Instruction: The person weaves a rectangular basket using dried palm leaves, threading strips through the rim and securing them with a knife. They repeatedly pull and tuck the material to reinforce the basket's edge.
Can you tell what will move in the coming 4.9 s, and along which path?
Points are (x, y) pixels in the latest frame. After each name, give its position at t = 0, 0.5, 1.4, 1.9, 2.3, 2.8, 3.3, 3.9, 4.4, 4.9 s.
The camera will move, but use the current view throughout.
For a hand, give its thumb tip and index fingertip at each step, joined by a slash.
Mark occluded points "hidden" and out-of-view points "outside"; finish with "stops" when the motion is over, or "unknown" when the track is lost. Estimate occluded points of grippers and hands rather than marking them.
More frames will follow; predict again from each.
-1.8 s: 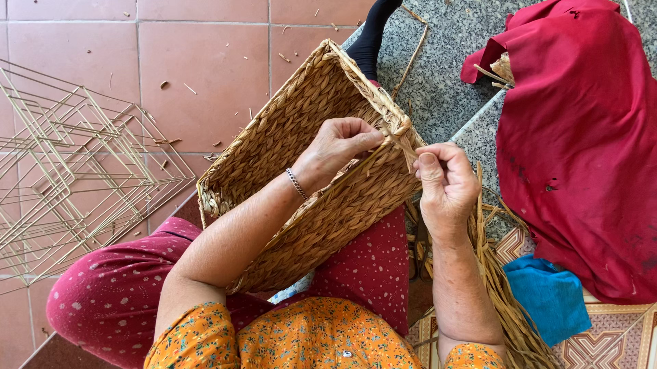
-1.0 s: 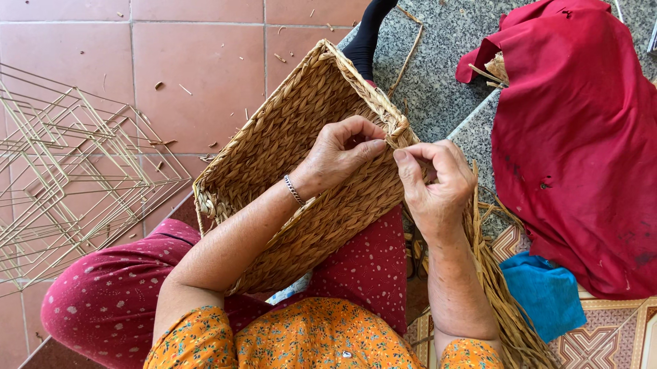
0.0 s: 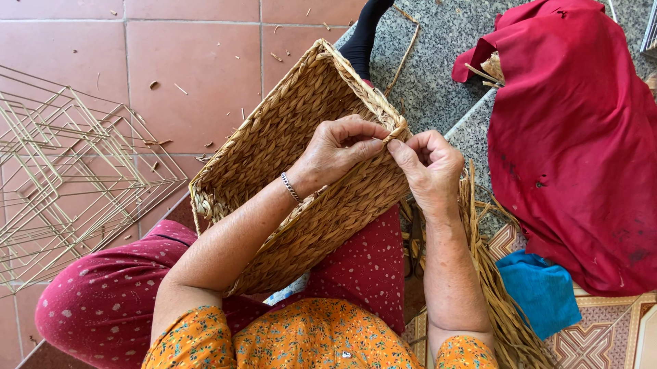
long dried leaf strip: (392, 136) (392, 134) (379, 140) (382, 148) (403, 170) (408, 182) (381, 188) (337, 158) (257, 73) (254, 74)
left hand: (381, 147)/(386, 137) (380, 144)/(386, 135) (335, 110)/(343, 125) (335, 111)/(341, 128) (358, 138)/(370, 114) (379, 145)/(374, 146) (384, 176)/(377, 140) (341, 109)/(356, 121) (189, 33)/(195, 42) (178, 43)/(169, 13)
right hand: (395, 145)/(405, 151) (396, 141)/(402, 150) (405, 162)/(408, 160) (387, 176)/(391, 183) (413, 188)/(417, 197) (426, 202)/(424, 217) (375, 221)/(380, 228) (392, 154)/(409, 155) (396, 154)/(416, 155) (400, 154)/(399, 153)

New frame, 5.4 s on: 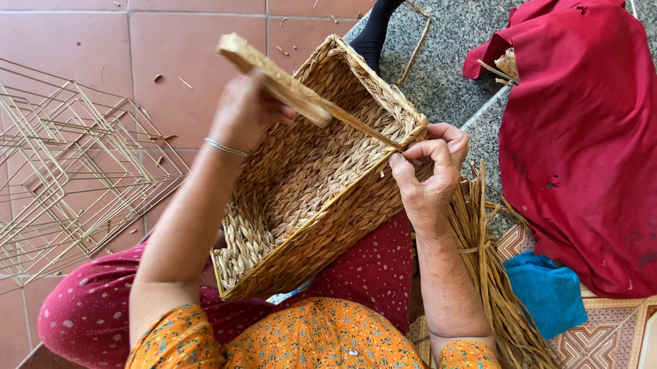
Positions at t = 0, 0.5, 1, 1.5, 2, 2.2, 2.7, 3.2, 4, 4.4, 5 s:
long dried leaf strip: (282, 82) (243, 77) (247, 84) (281, 59) (314, 42) (271, 75) (301, 57) (407, 197) (399, 212) (392, 179) (398, 194)
left hand: (258, 75)/(276, 86) (371, 128)/(380, 117) (362, 146)/(362, 132) (375, 152)/(373, 141) (379, 154)/(380, 147) (372, 153)/(377, 133) (385, 146)/(385, 143) (384, 142)/(379, 141) (390, 140)/(380, 143) (376, 151)/(375, 143) (380, 153)/(378, 127)
right hand: (393, 156)/(410, 159) (391, 158)/(410, 157) (392, 160)/(400, 158) (384, 162)/(400, 157) (385, 161)/(399, 158) (383, 162)/(397, 156) (386, 168)/(398, 166) (460, 264)/(458, 261) (436, 240)/(441, 226) (391, 187)/(393, 194) (400, 198)/(391, 210)

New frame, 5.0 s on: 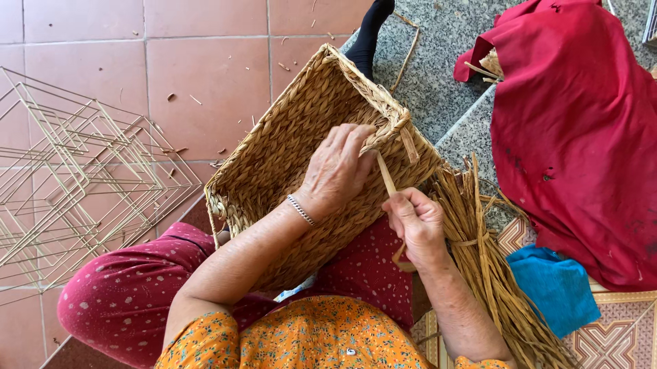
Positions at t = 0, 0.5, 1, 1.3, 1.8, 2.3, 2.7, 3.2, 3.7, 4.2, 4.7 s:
long dried leaf strip: (393, 193) (366, 217) (359, 163) (256, 73) (277, 73) (278, 56) (278, 39) (282, 79) (253, 103) (247, 110) (274, 73)
left hand: (373, 153)/(370, 127) (371, 157)/(377, 150) (352, 114)/(357, 121) (272, 51)/(280, 65) outside/(204, 4) unknown
right hand: (395, 196)/(388, 209) (403, 174)/(396, 168) (385, 148)/(386, 128) (377, 166)/(391, 131) (378, 170)/(428, 115) (381, 169)/(420, 114) (378, 164)/(417, 112) (374, 165)/(419, 115) (369, 164)/(398, 150) (368, 166)/(383, 157) (371, 165)/(383, 161)

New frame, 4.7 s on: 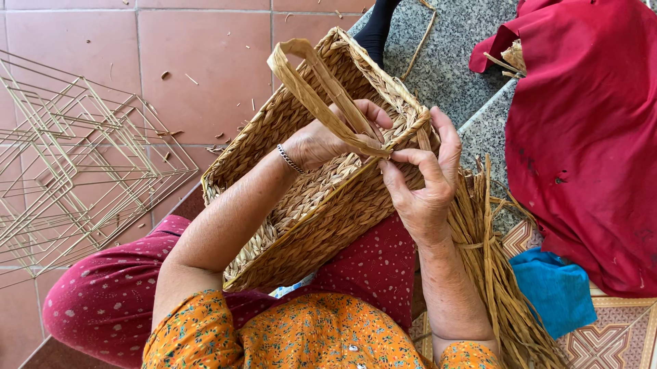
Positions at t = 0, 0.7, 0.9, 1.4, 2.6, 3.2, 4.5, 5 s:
rectangular woven basket: (321, 163) (323, 163) (324, 164) (329, 165) (334, 151) (327, 158) (380, 180) (357, 174)
long dried leaf strip: (285, 59) (425, 196) (441, 211) (409, 215) (407, 167) (415, 202) (420, 199) (403, 201)
dark metal scissors: hidden hidden (427, 236) (427, 236) hidden hidden (431, 235) (426, 312)
left hand: (380, 150)/(386, 126) (380, 151)/(383, 127) (380, 152)/(385, 131) (391, 143)/(387, 138) (376, 158)/(377, 144) (385, 145)/(388, 127) (386, 122)/(383, 117) (375, 119)/(372, 114)
right hand: (383, 162)/(396, 159) (498, 254)/(505, 260) (533, 299)/(540, 307) (460, 239)/(464, 227) (396, 162)/(428, 147) (424, 142)/(437, 139) (423, 267)/(429, 262) (433, 346)/(437, 319)

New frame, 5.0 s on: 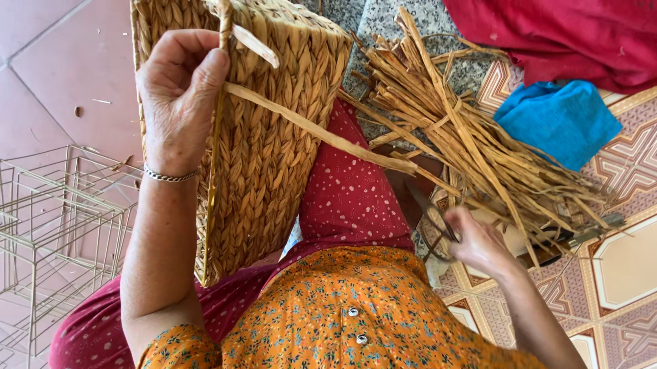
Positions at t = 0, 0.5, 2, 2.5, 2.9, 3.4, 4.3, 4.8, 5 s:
rectangular woven basket: (246, 128) (215, 134) (192, 132) (194, 131) (188, 125) (187, 125) (216, 117) stops
long dried leaf strip: (318, 131) (319, 144) (262, 104) (265, 105) (299, 137) (273, 134) (252, 188) stops
dark metal scissors: (435, 220) (427, 170) (255, 96) (276, 90) (413, 88) (447, 130) (272, 113) (267, 107) (274, 110)
left hand: (221, 51)/(219, 46) (248, 62)/(248, 47) (250, 72)/(259, 57) (250, 74)/(259, 58) (251, 120)/(234, 51) (233, 100)/(231, 87) (263, 98)/(264, 87) stops
right hand: (455, 248)/(451, 221) (421, 204)/(425, 165) (274, 116)/(305, 37) (296, 107)/(315, 45) (410, 101)/(430, 73) (449, 146)/(462, 119) (307, 128)/(319, 84) (298, 120)/(308, 71) (305, 126)/(313, 74)

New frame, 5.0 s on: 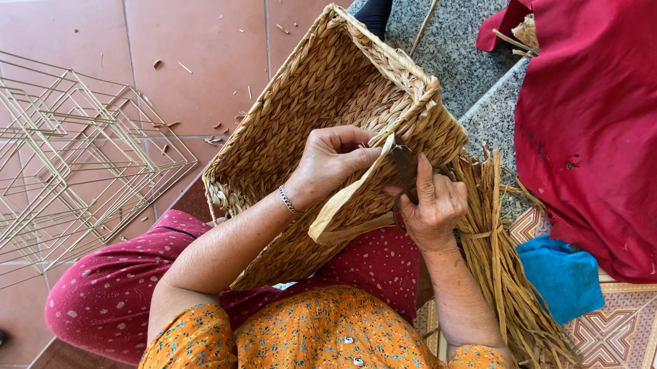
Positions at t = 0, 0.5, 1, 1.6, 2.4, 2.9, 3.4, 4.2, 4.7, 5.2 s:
rectangular woven basket: (332, 147) (329, 151) (326, 156) (323, 157) (322, 157) (319, 156) (319, 156) (322, 156) stops
long dried leaf strip: (326, 217) (331, 211) (309, 172) (217, 40) (260, 74) (261, 40) (293, 70) (289, 71) (284, 78) (366, 47)
dark metal scissors: (406, 176) (494, 196) hidden hidden (509, 241) stops
left hand: (377, 152)/(380, 141) (377, 140)/(382, 122) (330, 94)/(366, 122) (164, 42)/(170, 27) (131, 22)/(126, 13) (276, 73)/(287, 79) (368, 131)/(368, 117) (375, 148)/(380, 133) (377, 136)/(383, 129) (381, 135)/(383, 137)
right hand: (391, 186)/(425, 154) (477, 201)/(501, 188) (490, 177)/(507, 161) (392, 134)/(394, 117) (412, 152)/(412, 86) (393, 149)/(408, 96) (394, 144)/(403, 106) (396, 145)/(417, 110) (396, 141)/(418, 129) (389, 153)/(402, 151)

